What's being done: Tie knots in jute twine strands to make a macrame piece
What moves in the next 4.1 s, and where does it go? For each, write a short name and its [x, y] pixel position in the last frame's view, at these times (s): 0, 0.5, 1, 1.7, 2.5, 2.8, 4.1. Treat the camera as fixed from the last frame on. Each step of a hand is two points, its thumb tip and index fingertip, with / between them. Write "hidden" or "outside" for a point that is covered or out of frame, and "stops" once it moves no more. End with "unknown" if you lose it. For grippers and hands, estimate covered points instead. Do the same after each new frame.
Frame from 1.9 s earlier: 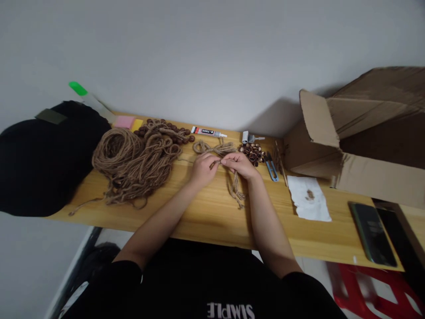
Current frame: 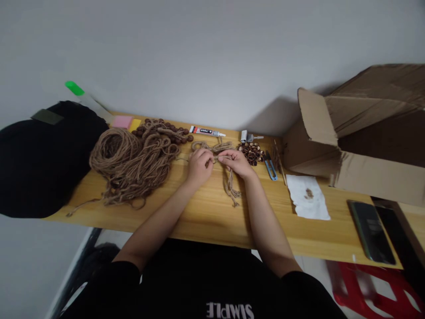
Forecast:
left hand: [209, 160]/[214, 161] [218, 162]/[218, 162] [218, 162]/[222, 162] [218, 161]/[219, 165] [217, 161]/[218, 165] [217, 161]/[219, 164] [173, 174]/[171, 176]

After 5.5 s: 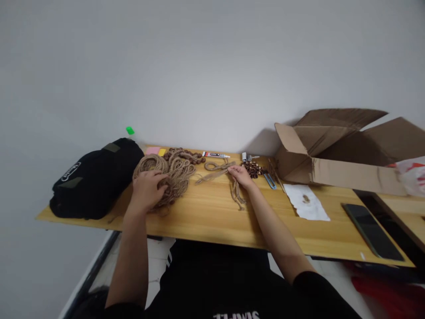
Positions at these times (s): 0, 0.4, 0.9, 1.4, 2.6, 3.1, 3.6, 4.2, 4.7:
left hand: [168, 184]/[169, 181] [227, 181]/[228, 179] [227, 181]/[226, 180] [226, 169]/[225, 173] [225, 167]/[225, 171] [225, 167]/[224, 172] [223, 172]/[225, 171] [226, 175]/[226, 175] [224, 174]/[225, 174]

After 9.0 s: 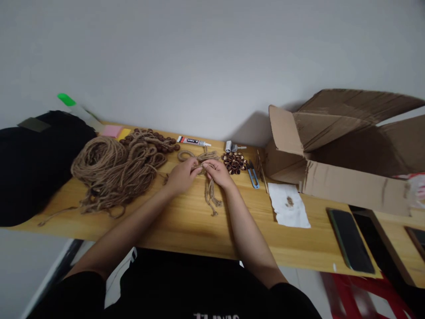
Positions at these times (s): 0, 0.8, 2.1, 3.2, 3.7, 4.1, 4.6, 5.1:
left hand: [200, 168]/[198, 167] [206, 174]/[206, 170] [198, 156]/[197, 163] [202, 165]/[205, 162] [201, 166]/[203, 167] [200, 165]/[202, 167] [200, 166]/[201, 166] [201, 166]/[199, 162]

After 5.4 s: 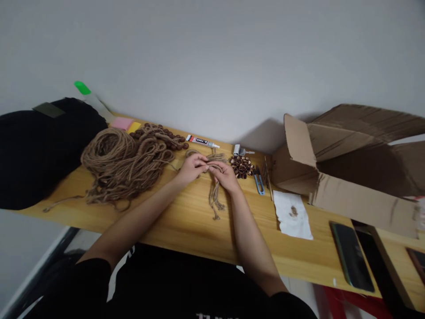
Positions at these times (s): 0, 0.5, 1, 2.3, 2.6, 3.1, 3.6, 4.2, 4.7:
left hand: [211, 167]/[206, 161] [211, 167]/[211, 164] [210, 166]/[213, 166] [211, 166]/[214, 167] [207, 167]/[211, 164] [184, 167]/[188, 164] [182, 176]/[179, 177] [175, 172]/[170, 170] [191, 171]/[193, 170]
right hand: [209, 168]/[207, 165] [211, 165]/[211, 166] stops

